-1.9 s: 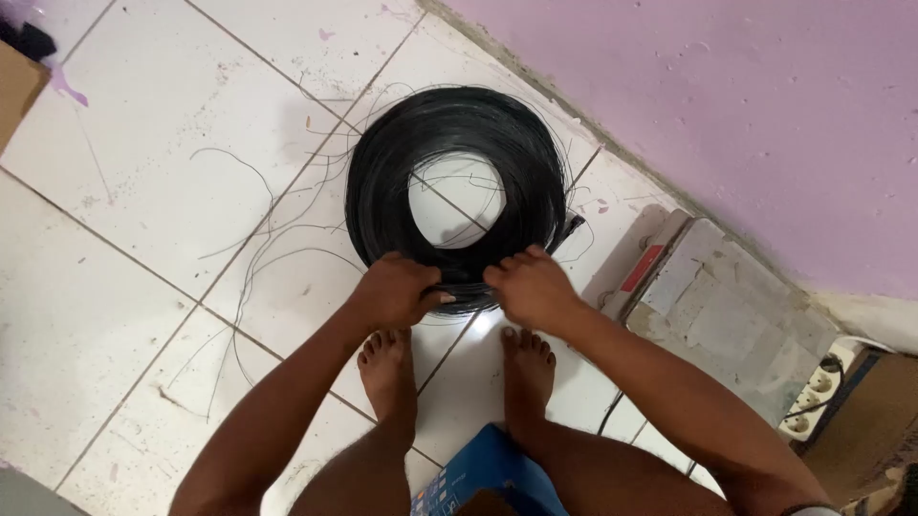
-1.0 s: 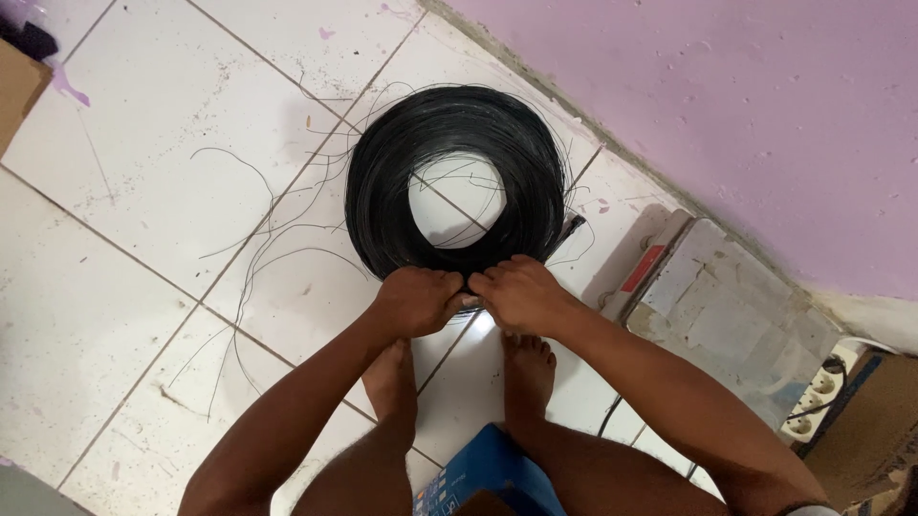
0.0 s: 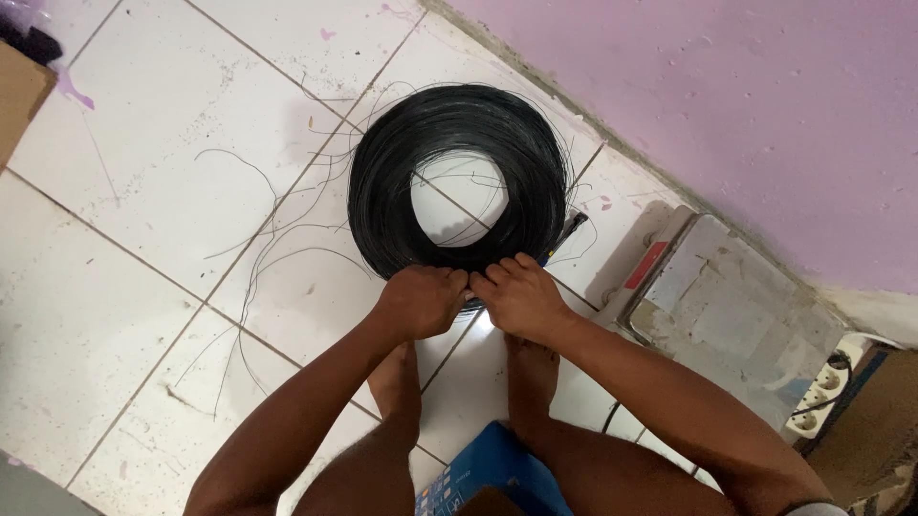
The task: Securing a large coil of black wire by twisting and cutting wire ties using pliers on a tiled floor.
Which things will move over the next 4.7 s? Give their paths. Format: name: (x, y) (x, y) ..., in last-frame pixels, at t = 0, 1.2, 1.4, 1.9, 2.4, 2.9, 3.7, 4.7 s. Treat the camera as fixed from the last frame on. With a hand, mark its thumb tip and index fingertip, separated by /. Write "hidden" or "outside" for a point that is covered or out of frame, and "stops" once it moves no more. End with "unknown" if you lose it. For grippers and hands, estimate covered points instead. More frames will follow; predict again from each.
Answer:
large coil of black wire: (458, 196) (457, 197) (455, 196) (453, 198) (459, 196) (461, 193) (476, 204) (469, 189)
left hand: (466, 294)/(459, 285) (468, 292)/(458, 287) (469, 295)/(460, 284) (464, 306)/(442, 304) (411, 307)/(399, 300) (415, 302)/(411, 277) (465, 325)/(489, 284) (497, 284)/(484, 269)
right hand: (483, 286)/(473, 277) (480, 284)/(482, 281) (482, 283)/(485, 279) (532, 256)/(521, 226) (519, 248)/(555, 255) (512, 251)/(544, 263) (513, 257)/(538, 264) (492, 242)/(515, 255)

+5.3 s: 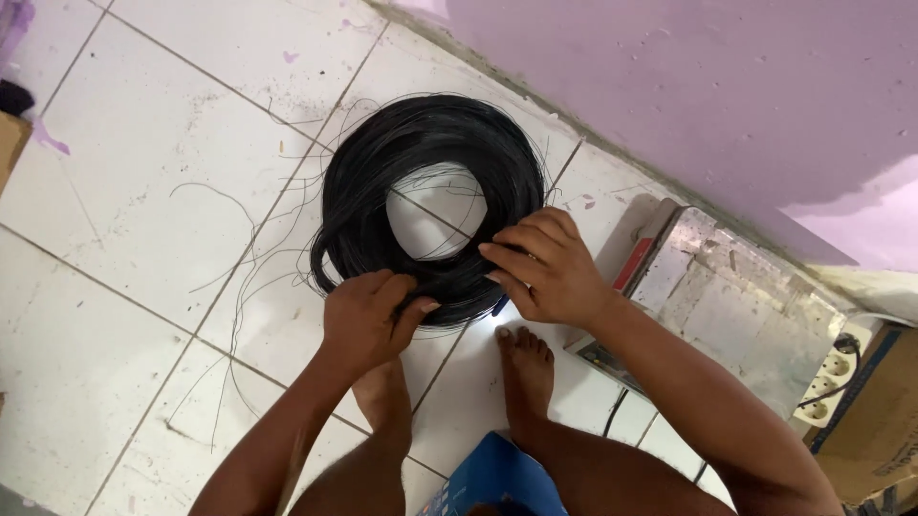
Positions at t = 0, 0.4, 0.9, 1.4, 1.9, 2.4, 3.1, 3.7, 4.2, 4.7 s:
large coil of black wire: (432, 209) (424, 215) (417, 218) (420, 217) (422, 211) (420, 220) stops
left hand: (433, 301)/(413, 291) (432, 287)/(423, 278) (442, 285)/(430, 280) (441, 292)/(439, 280) (438, 283)/(436, 265) (447, 299)/(451, 271) (446, 295)/(436, 281) (430, 312)/(426, 292) (441, 295)/(443, 278) (442, 303)/(434, 292)
right hand: (487, 269)/(479, 248) (493, 264)/(474, 269) (479, 251)/(465, 259) (465, 243)/(456, 248) (432, 331)/(427, 323) (461, 269)/(464, 278) (465, 288)/(439, 272) (447, 305)/(434, 295) (453, 268)/(463, 275) (456, 284)/(442, 276)

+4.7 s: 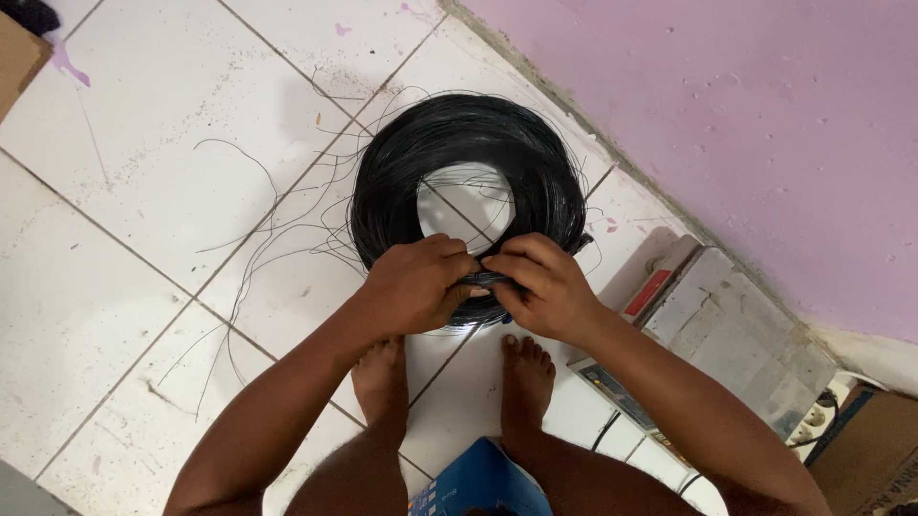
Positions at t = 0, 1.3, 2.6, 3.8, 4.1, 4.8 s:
left hand: (479, 290)/(471, 278) (468, 285)/(476, 264) (474, 285)/(476, 276) (446, 313)/(455, 303) (438, 290)/(437, 285) (422, 290)/(414, 273)
right hand: (495, 273)/(486, 263) (486, 293)/(494, 264) (493, 280)/(489, 273) (515, 324)/(544, 312) (536, 304)/(555, 289) (496, 319)/(519, 310)

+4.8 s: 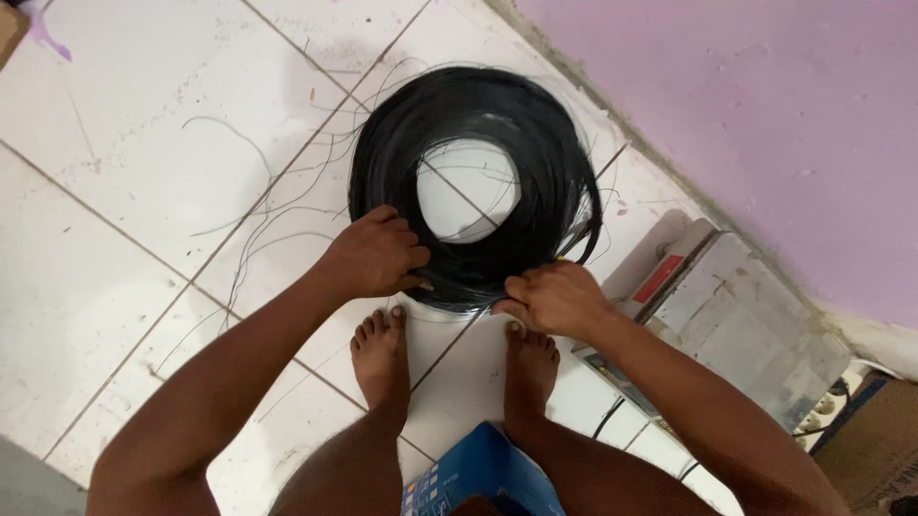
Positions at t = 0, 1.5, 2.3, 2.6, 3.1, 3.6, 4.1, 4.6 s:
left hand: (423, 279)/(413, 260) (436, 280)/(433, 265) (425, 291)/(419, 275) (425, 273)/(421, 255) (438, 268)/(444, 247) (424, 276)/(435, 243) (430, 252)/(426, 213) (414, 240)/(381, 220)
right hand: (499, 307)/(523, 297) (529, 287)/(522, 272) (514, 293)/(527, 286) (519, 283)/(530, 273) (541, 267)/(557, 261) (541, 271)/(553, 266) (465, 279)/(475, 274) (471, 280)/(489, 296)

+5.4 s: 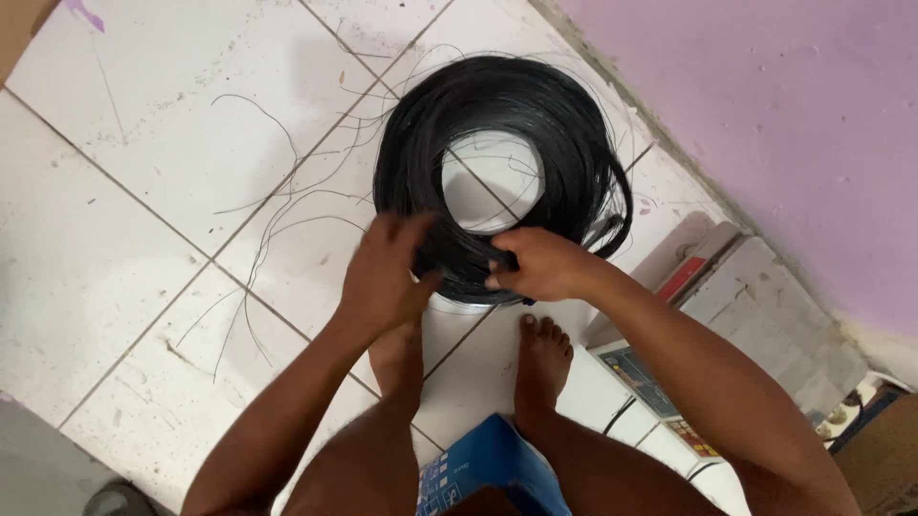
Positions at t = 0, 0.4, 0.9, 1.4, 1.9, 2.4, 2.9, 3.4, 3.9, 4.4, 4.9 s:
large coil of black wire: (496, 181) (507, 179) (526, 168) (541, 177) (506, 186) (495, 184) (504, 169) (491, 169) (487, 170) (489, 168) (493, 179)
blue-handled cutting pliers: (587, 252) (587, 252) (587, 252) (573, 253) (597, 287) (492, 310) (479, 289) (485, 284) (488, 277) (495, 273) (514, 251)
left hand: (442, 277)/(433, 212) (506, 281)/(498, 260) (518, 286)/(504, 263) (541, 269)/(515, 262) (526, 269)/(498, 263) (541, 260)/(508, 262) (549, 260)/(517, 255) (538, 259)/(508, 254) (538, 259)/(507, 257) (547, 249)/(518, 253) (515, 285)/(506, 284)
right hand: (485, 278)/(496, 275) (505, 286)/(519, 249) (555, 267)/(568, 265) (537, 269)/(547, 262) (559, 309)/(577, 298) (499, 344)/(480, 310) (495, 319)/(478, 282) (501, 313)/(490, 280) (503, 315)/(489, 270) (507, 307)/(501, 280) (503, 315)/(507, 286)

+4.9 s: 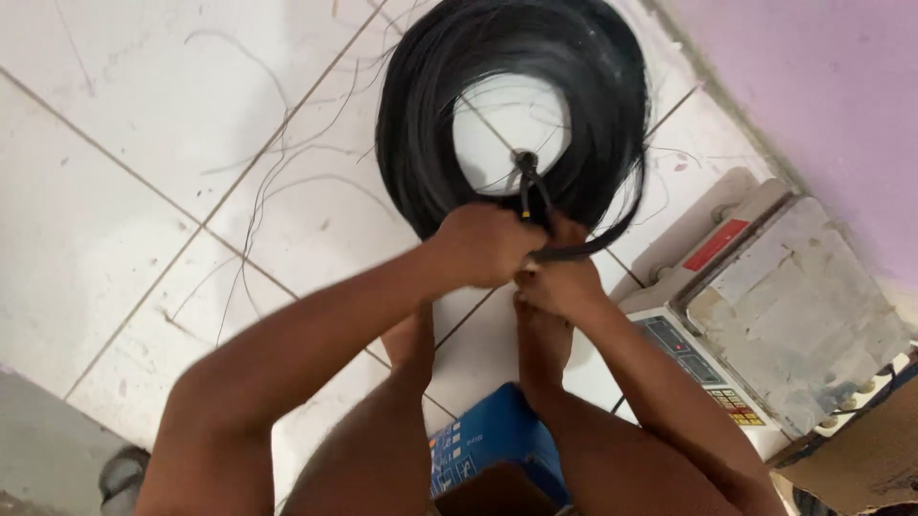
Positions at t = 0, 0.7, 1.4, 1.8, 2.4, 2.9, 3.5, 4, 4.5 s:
large coil of black wire: (512, 129) (519, 146) (510, 114) (513, 107) (526, 109) (515, 105) (537, 108) (512, 131) (510, 127)
blue-handled cutting pliers: (535, 212) (545, 292) (591, 234) (640, 238) (599, 216) (616, 228) stops
left hand: (534, 256)/(524, 254) (547, 221)/(529, 200) (523, 259)/(516, 239) (504, 261)/(489, 247) (516, 262)/(501, 247) (528, 245)/(510, 236) (541, 235)/(537, 225) (477, 209)/(458, 209) (473, 245)/(480, 215)
right hand: (521, 283)/(526, 250) (581, 370)/(550, 305) (570, 298)/(582, 266) (601, 279)/(609, 260) (557, 252)/(576, 229) (568, 262)/(585, 241) (567, 241)/(566, 196) (574, 246)/(593, 235) (506, 239)/(537, 247)

